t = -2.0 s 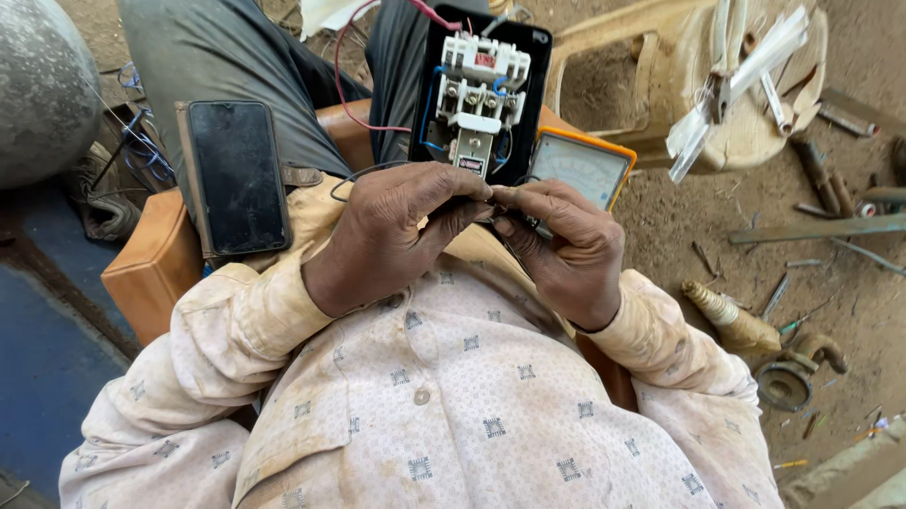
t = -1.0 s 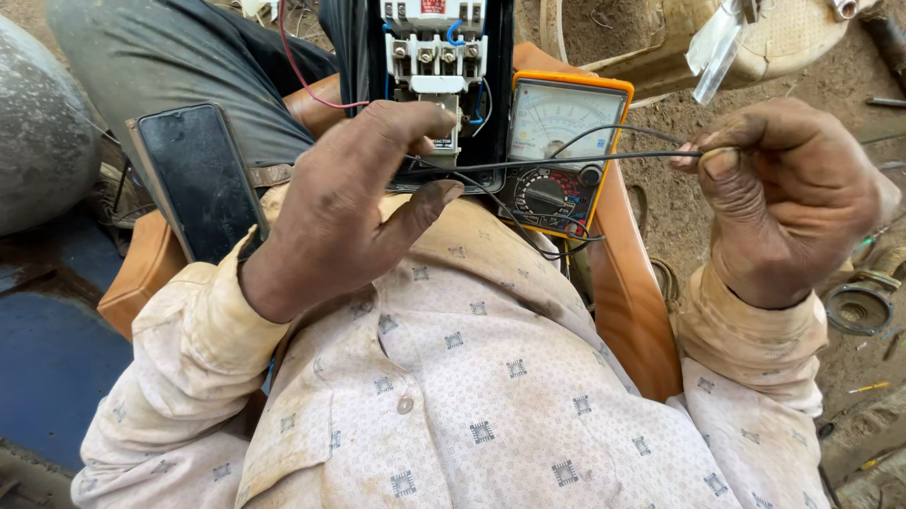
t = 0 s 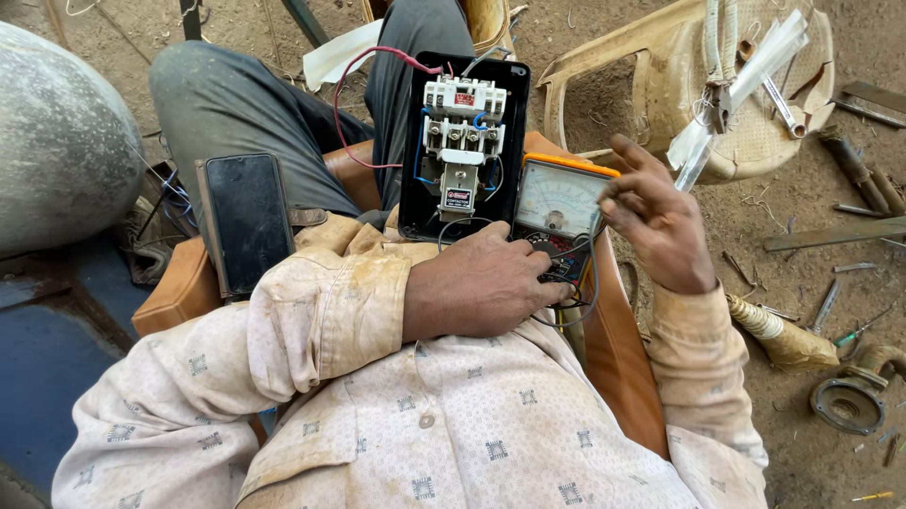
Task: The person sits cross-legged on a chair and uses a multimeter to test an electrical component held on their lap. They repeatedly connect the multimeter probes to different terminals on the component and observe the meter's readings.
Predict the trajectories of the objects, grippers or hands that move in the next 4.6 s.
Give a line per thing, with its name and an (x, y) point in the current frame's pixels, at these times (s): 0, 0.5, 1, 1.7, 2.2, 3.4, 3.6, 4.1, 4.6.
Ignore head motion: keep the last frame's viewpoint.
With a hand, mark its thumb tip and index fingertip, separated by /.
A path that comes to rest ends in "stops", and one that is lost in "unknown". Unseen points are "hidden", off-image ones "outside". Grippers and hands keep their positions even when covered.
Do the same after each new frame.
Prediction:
orange analog multimeter: (556, 226) (552, 232) (555, 222) (563, 223) (559, 216) (558, 204) (567, 215) (553, 219) (553, 219)
black multimeter test lead: (592, 254) (588, 224) (587, 214) (588, 221) (587, 211) (590, 206) (606, 207) (636, 188) (623, 194)
black multimeter test lead: (456, 225) (456, 225) (456, 225) (456, 225) (456, 225) (486, 198) (566, 272) (536, 186) (501, 204)
left hand: (535, 303)/(563, 297) (527, 303)/(565, 284) (523, 287)/(543, 270) (517, 276)/(516, 272) (516, 271)/(513, 269) (583, 277)/(585, 266) (565, 217)/(567, 198) (613, 255)/(618, 211) (586, 215)/(592, 196)
right hand: (605, 208)/(603, 199) (601, 207)/(601, 195) (605, 198)/(607, 190) (616, 193)/(618, 185) (611, 191)/(615, 183) (616, 195)/(619, 187) (636, 192)/(637, 182) (620, 232)/(631, 222) (663, 224)/(679, 208)

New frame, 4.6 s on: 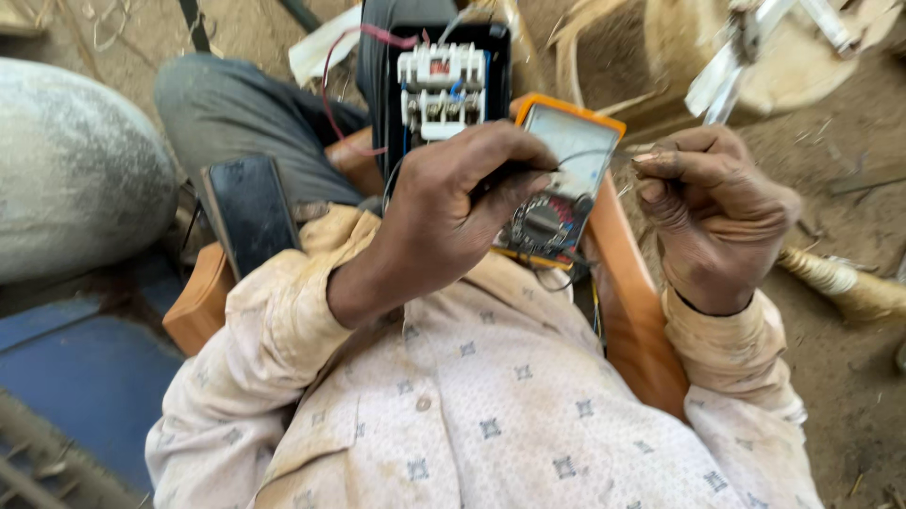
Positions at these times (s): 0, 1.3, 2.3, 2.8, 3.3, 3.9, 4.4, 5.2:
black multimeter test lead: (592, 153) (575, 154) (674, 194) (648, 189) (491, 165) (514, 221) (521, 228) (554, 138)
black multimeter test lead: (392, 177) (377, 186) (365, 198) (342, 251) (426, 224) (427, 229) (429, 230) (422, 225)
left hand: (545, 180)/(547, 159) (562, 196)/(566, 170) (317, 167)/(315, 136) (144, 204)/(141, 171) (407, 170)/(408, 159) (413, 171)/(409, 158) (399, 180)/(412, 162) (399, 182)/(407, 169)
right hand: (638, 179)/(654, 160) (585, 184)/(595, 165) (852, 144)/(849, 143) (761, 141)/(761, 113) (488, 160)/(487, 148) (467, 158)/(468, 149) (477, 164)/(470, 160) (465, 194)/(475, 176)

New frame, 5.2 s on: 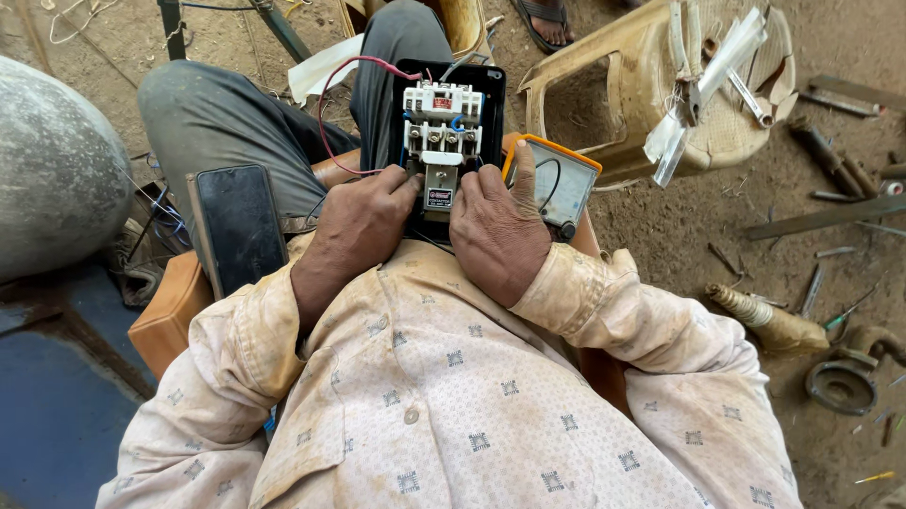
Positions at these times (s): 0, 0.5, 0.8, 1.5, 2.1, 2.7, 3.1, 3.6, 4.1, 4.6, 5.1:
black multimeter test lead: (556, 170) (565, 166) (565, 169) (568, 170) (566, 167) (540, 256) (528, 256) (514, 256) stops
black multimeter test lead: (432, 242) (441, 247) (443, 249) (442, 247) (442, 245) (439, 247) (442, 242) (446, 242) (424, 237) (428, 236) (308, 211)
left hand: (406, 199)/(414, 188) (408, 197)/(415, 188) (410, 196)/(416, 185) (408, 199)/(416, 184) (409, 198)/(413, 193) (400, 201)/(405, 190) (404, 197)/(405, 187) (401, 196)/(412, 179) (395, 188)/(403, 173) (403, 191)/(408, 181) (454, 204)/(406, 189)
right hand: (471, 215)/(480, 199) (473, 201)/(476, 198) (473, 201)/(475, 201) (473, 205)/(475, 206) (469, 212)/(471, 216) (489, 271)/(477, 194) (495, 266)/(477, 194) (471, 220)/(485, 190) (475, 176)/(473, 173) (472, 180)/(462, 176) (471, 181)/(460, 178)

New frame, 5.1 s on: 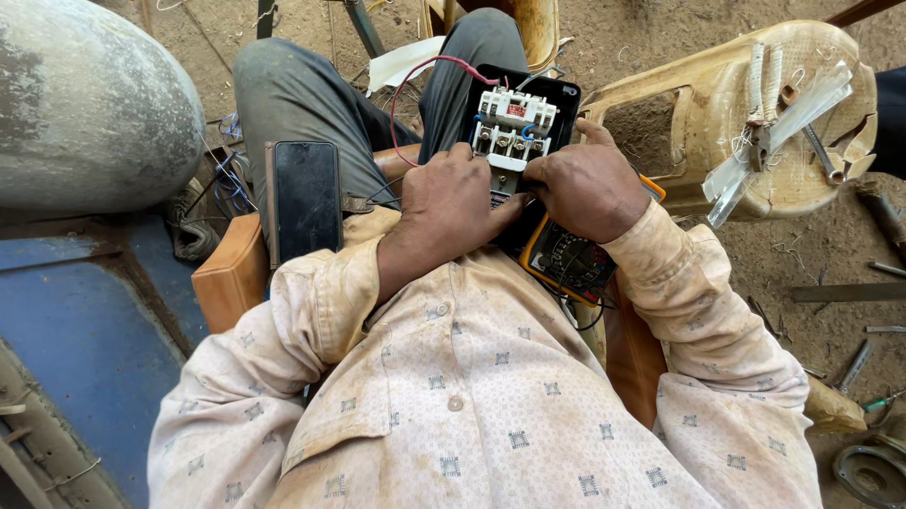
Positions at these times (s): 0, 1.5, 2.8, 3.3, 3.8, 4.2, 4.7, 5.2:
black multimeter test lead: (566, 264) (631, 173) (631, 212) (643, 219) (639, 228) (635, 235) (635, 238) (634, 220)
black multimeter test lead: (382, 188) (391, 193) (498, 233) (496, 230) (496, 227) (404, 168) (401, 169) (481, 214)
left hand: (523, 206)/(477, 184) (514, 198)/(473, 181) (510, 200)/(475, 187) (473, 190)/(479, 177) (490, 163)/(489, 152) (527, 141)/(522, 134) (522, 161)/(520, 152) (476, 145)/(494, 135)
right hand: (541, 187)/(530, 183) (594, 317)/(589, 305) (609, 146)/(610, 125) (656, 138)/(655, 116) (616, 132)/(609, 112) (593, 150)/(584, 135) (593, 152)/(582, 138) (603, 136)/(578, 121)

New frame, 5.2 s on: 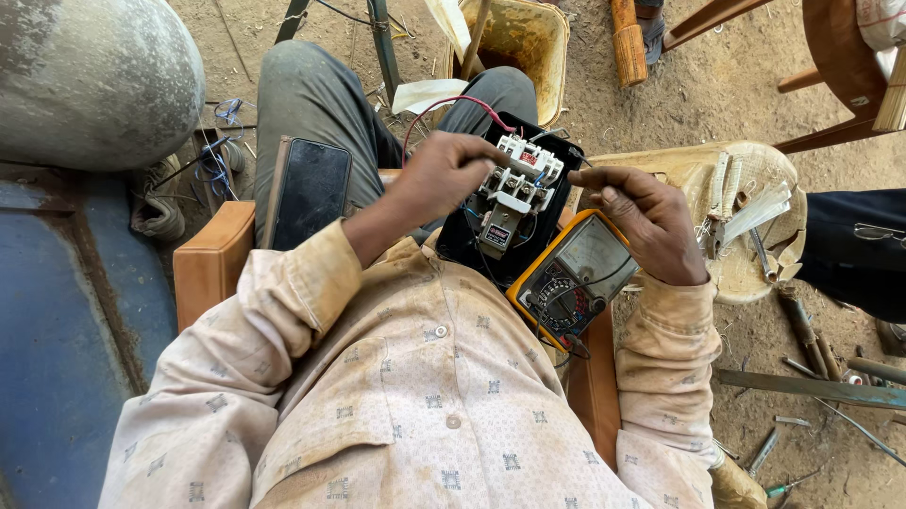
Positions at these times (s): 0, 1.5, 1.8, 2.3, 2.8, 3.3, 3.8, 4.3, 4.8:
black multimeter test lead: (614, 271) (604, 262) (609, 271) (613, 278) (611, 273) (601, 275) (581, 272) (600, 281) (613, 295)
black multimeter test lead: (474, 240) (465, 236) (470, 243) (470, 238) (471, 241) (476, 237) (451, 189) (468, 229) (456, 227)
left hand: (485, 176)/(501, 171) (438, 173)/(436, 168) (445, 193)/(442, 185) (441, 187)/(439, 182) (435, 189)/(434, 179) (463, 178)/(472, 170) (501, 248)/(498, 243) (445, 237)/(454, 224) (426, 245)/(439, 227)
right hand: (601, 193)/(582, 177) (640, 239)/(625, 220) (624, 224)/(611, 208) (626, 222)/(612, 207) (626, 224)/(615, 204) (608, 255)/(600, 226) (541, 316)/(540, 282) (517, 310)/(516, 291) (527, 320)/(524, 305)

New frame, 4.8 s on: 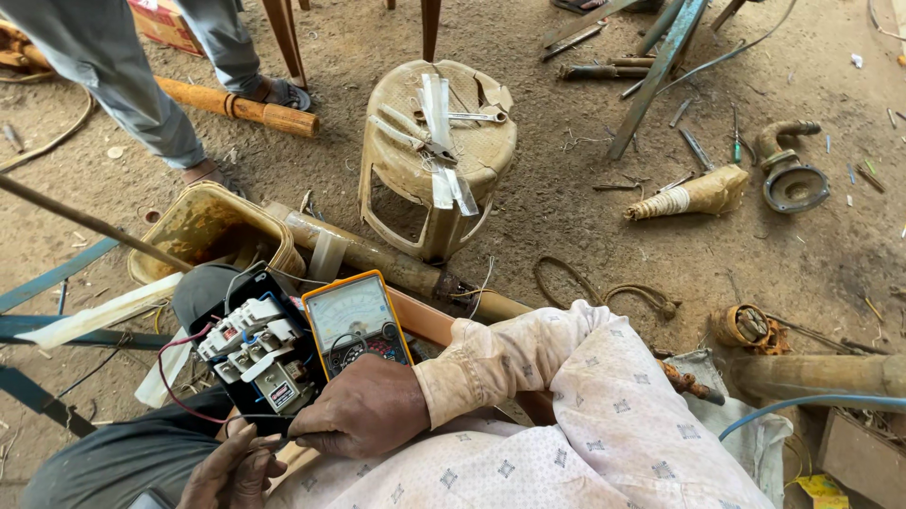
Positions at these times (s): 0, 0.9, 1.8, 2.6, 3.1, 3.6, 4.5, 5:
black multimeter test lead: (344, 336) (330, 346) (287, 332) (266, 334) (282, 384) (320, 364) (310, 312) (304, 284)
black multimeter test lead: (258, 416) (230, 432) (147, 440) (137, 443) (226, 431) (128, 449) (142, 465) (149, 440)
left hand: (256, 459)/(249, 434) (274, 470)/(263, 448) (251, 421)/(230, 404) (252, 450)/(238, 436) (176, 429)/(175, 414) (211, 401)/(215, 394) (211, 417)/(213, 409) (228, 410)/(227, 405)
right hand: (309, 452)/(301, 442) (307, 460)/(294, 447) (280, 391)/(262, 378) (283, 440)/(263, 432) (267, 358)/(245, 353) (255, 351)/(245, 348) (255, 364)/(264, 358) (267, 368)/(275, 364)

